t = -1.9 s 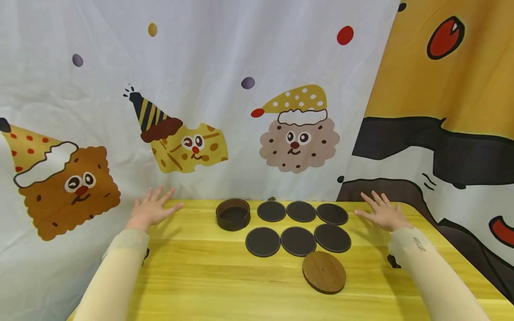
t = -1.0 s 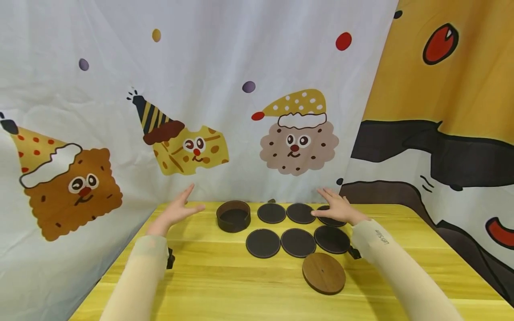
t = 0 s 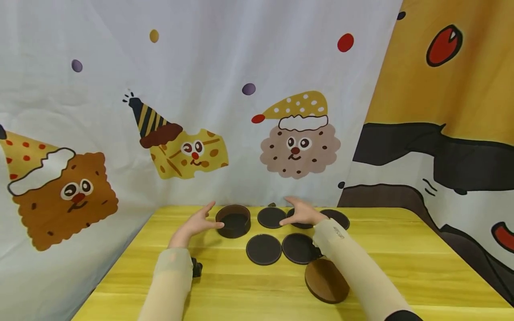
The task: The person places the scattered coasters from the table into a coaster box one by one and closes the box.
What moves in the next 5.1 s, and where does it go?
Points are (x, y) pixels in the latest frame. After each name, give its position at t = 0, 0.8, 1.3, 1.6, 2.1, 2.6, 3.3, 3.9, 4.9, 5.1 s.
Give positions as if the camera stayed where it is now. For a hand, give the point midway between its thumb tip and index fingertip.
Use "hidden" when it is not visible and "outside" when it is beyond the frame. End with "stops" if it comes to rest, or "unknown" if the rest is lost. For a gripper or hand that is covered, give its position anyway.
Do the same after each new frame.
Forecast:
dark round coaster: (271, 218) (271, 218) (271, 218) (270, 217) (270, 217) (271, 220) (266, 210) (264, 201) (250, 197) (247, 198)
left hand: (220, 212) (220, 217) (224, 217) (225, 218) stops
right hand: (283, 211) (276, 217) (274, 218) (273, 217) (271, 219) (273, 220) (269, 212) (266, 202) (251, 198) (248, 200)

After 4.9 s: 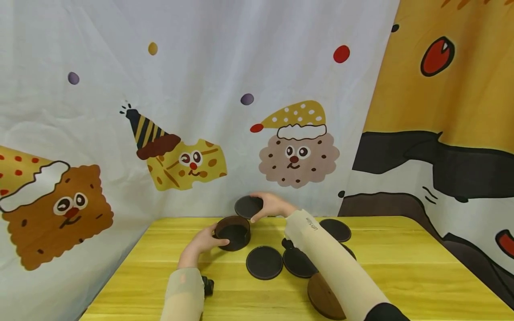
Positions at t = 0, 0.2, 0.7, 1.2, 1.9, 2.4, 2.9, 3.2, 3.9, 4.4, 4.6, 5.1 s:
dark round coaster: (249, 207) (246, 208) (237, 213) (233, 219) (231, 224) (229, 226) (230, 229) (233, 242) stops
right hand: (250, 208) (248, 210) (240, 215) (235, 220) (234, 224) (232, 228) (233, 227) (244, 220) (287, 216) (300, 224) (302, 226) (303, 228)

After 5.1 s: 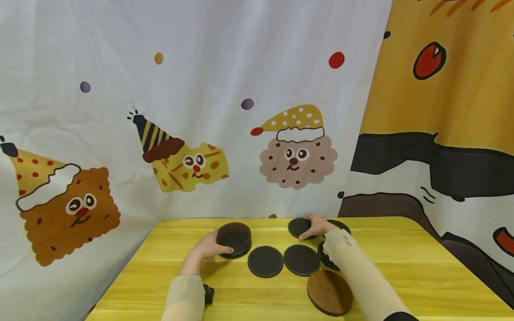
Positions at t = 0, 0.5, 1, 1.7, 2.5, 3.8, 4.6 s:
dark round coaster: (302, 227) (301, 227) (301, 226) (297, 219) (287, 217) (259, 215) (239, 221)
right hand: (304, 228) (303, 229) (301, 229) (298, 221) (288, 220) (259, 217) (240, 224)

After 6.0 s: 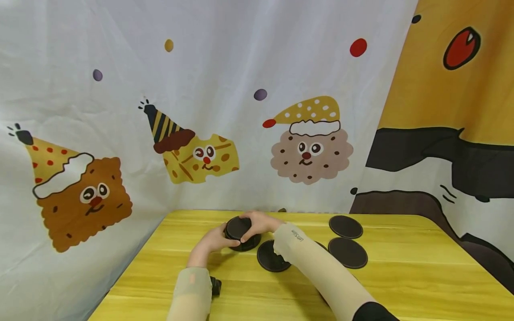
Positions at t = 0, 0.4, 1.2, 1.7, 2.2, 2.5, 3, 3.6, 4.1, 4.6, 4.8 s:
dark round coaster: (274, 256) (274, 256) (274, 256) (274, 256) (274, 256) (274, 257) (276, 247) (280, 231) (278, 222) (277, 214) (275, 212)
right hand: (240, 229) (242, 228) (269, 239) (274, 258) (275, 259) (275, 260) (277, 249) (281, 233) (280, 225) (280, 217) (277, 216)

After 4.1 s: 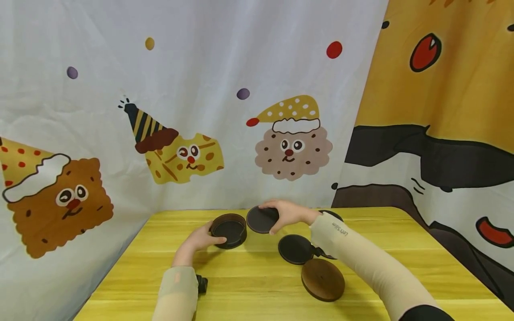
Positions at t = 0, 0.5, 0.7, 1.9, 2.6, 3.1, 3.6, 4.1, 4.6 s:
dark round coaster: (263, 218) (262, 211) (259, 208) (237, 215) (230, 221) (228, 223) (229, 231) stops
right hand: (265, 221) (264, 214) (262, 212) (239, 219) (232, 224) (230, 226) (234, 221) (269, 230) (288, 251)

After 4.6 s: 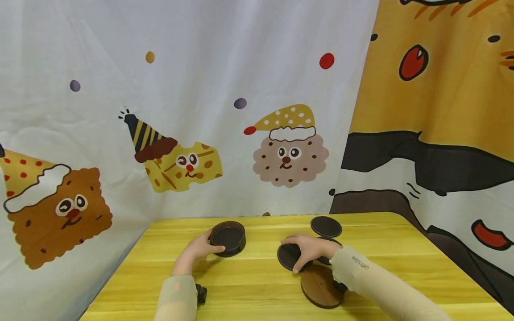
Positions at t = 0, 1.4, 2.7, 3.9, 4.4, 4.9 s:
dark round coaster: (293, 256) (288, 232) (249, 222) (223, 230) (224, 233) (227, 235)
right hand: (287, 257) (287, 235) (248, 227) (223, 234) (224, 234) (240, 224)

